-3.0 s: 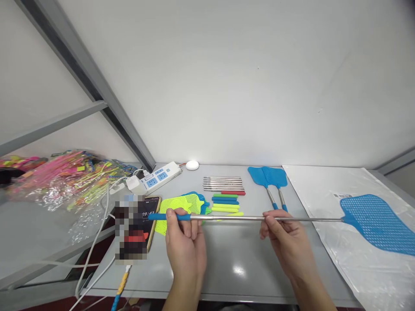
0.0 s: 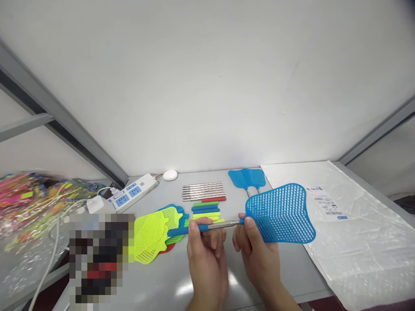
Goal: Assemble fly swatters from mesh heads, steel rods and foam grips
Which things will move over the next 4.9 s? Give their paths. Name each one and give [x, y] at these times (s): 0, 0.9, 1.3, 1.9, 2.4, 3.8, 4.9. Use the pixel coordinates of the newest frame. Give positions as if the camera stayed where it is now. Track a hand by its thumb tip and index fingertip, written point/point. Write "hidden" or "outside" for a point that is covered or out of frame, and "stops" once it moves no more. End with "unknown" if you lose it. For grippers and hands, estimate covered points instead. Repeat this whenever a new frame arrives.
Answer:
blue fly swatter: [239, 222] [312, 202] [299, 195] [274, 194] [276, 196] [272, 195] [257, 203]
left hand: [193, 224]/[209, 226] [279, 225]/[278, 247] [289, 218]/[290, 238] [267, 233]/[268, 218] [265, 232]/[266, 219] [267, 233]/[266, 217] [206, 254]/[205, 240]
right hand: [246, 218]/[236, 218] [308, 196]/[297, 200] [284, 205]/[290, 222] [270, 201]/[275, 213] [273, 207]/[278, 216] [271, 205]/[273, 215] [232, 198]/[240, 202]

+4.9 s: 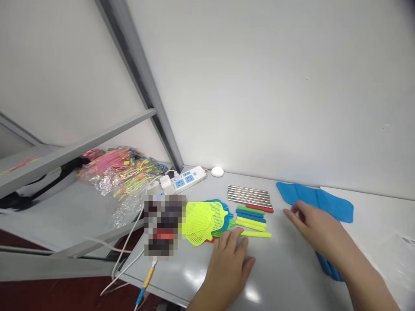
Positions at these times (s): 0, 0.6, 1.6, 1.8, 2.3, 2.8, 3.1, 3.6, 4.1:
telescopic steel rod: [248, 188] [246, 188] [277, 226] [286, 244] [310, 237] [276, 222] [269, 225] [252, 247] [253, 250]
neon yellow foam grip: [254, 234] [257, 247] [242, 250] [236, 267] [248, 251] [241, 250] [241, 252] hidden hidden
left hand: [251, 258]/[251, 244] [249, 258]/[250, 250] [251, 264]/[250, 254] [251, 288]/[236, 267] [247, 259]/[249, 253] [249, 248]/[239, 262] [250, 250]/[240, 265] [256, 254]/[262, 256] [255, 241]/[266, 249]
right hand: [286, 210]/[294, 218] [243, 187]/[245, 189] [258, 222]/[258, 224] [266, 234]/[269, 234] [293, 222]/[300, 224] [269, 209]/[271, 213] [257, 214]/[258, 220] [244, 224]/[240, 249] [241, 233]/[249, 254]

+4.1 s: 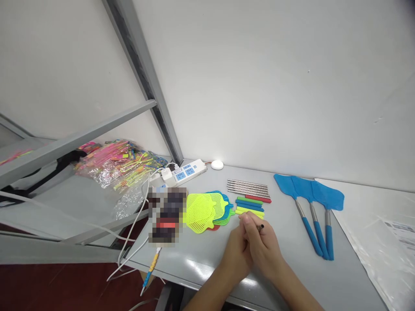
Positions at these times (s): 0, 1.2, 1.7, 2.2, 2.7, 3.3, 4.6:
telescopic steel rod: [253, 233] [225, 223] [173, 237] [185, 235] [201, 228] [263, 253] [268, 265]
neon yellow foam grip: hidden [230, 236] [176, 258] [183, 257] [198, 248] [249, 256] [253, 265]
neon yellow mesh head: [198, 212] [198, 212] [195, 214] [210, 217] [238, 219] [328, 264] hidden
left hand: [255, 225]/[264, 232] [238, 227]/[240, 237] [182, 250]/[189, 253] [188, 250]/[197, 257] [204, 242]/[209, 249] [251, 258]/[252, 252] [256, 271]/[257, 260]
right hand: [242, 217]/[249, 236] [235, 223]/[229, 214] [190, 226]/[195, 202] [208, 239]/[213, 207] [250, 228]/[237, 217] [318, 265]/[317, 261] unknown

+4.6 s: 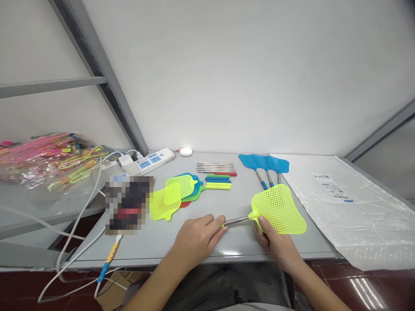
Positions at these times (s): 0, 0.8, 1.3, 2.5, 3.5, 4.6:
telescopic steel rod: [233, 221] [240, 227] [251, 242] [248, 213] [246, 216] [231, 212]
neon yellow foam grip: [220, 225] hidden hidden hidden [217, 256] [237, 247]
neon yellow mesh head: hidden [277, 217] [305, 231] [266, 180] [271, 186] [228, 166]
left hand: [223, 228]/[224, 221] [230, 232]/[237, 219] [229, 251]/[241, 243] [246, 216]/[250, 216] [243, 218]/[249, 219] [231, 198]/[236, 203]

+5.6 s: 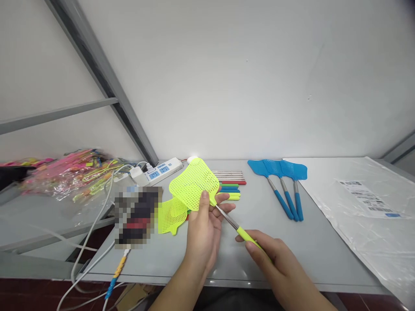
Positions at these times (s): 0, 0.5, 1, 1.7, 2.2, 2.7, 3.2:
telescopic steel rod: [228, 219] [236, 227] [242, 221] [246, 222] [238, 221] [231, 222] [209, 217]
neon yellow foam grip: [253, 244] [253, 242] [257, 240] [263, 237] hidden hidden hidden
neon yellow mesh head: [195, 184] [201, 185] [210, 187] [206, 183] [193, 172] [162, 173] [119, 157]
left hand: [208, 191]/[215, 189] [220, 197]/[226, 195] [236, 205]/[248, 215] [237, 205]/[252, 217] [226, 202]/[242, 208] [210, 199]/[227, 206] [199, 206]/[217, 223]
right hand: [245, 244]/[239, 250] [245, 238]/[238, 252] [244, 226]/[244, 242] [242, 228]/[239, 225] [244, 231]/[244, 241] [256, 241]/[259, 260] [254, 249]/[265, 271]

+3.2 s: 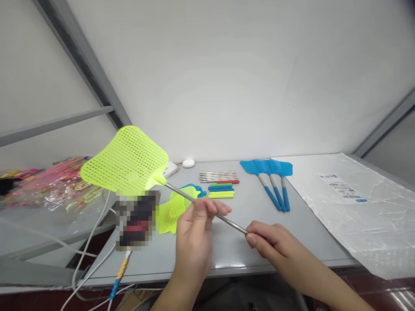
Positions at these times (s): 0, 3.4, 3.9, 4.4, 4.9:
telescopic steel rod: [207, 210] [192, 179] [174, 176] [173, 176] [171, 174]
neon yellow foam grip: hidden [305, 223] [292, 225] [287, 224] [280, 224]
left hand: [199, 200]/[214, 213] [136, 147]/[157, 154] [178, 163]/[191, 183] [184, 166]/[197, 186] [192, 169]/[203, 189]
right hand: [247, 234]/[257, 253] [296, 221]/[289, 208] [285, 223]/[281, 213] [279, 223]/[273, 212] [267, 223]/[285, 235]

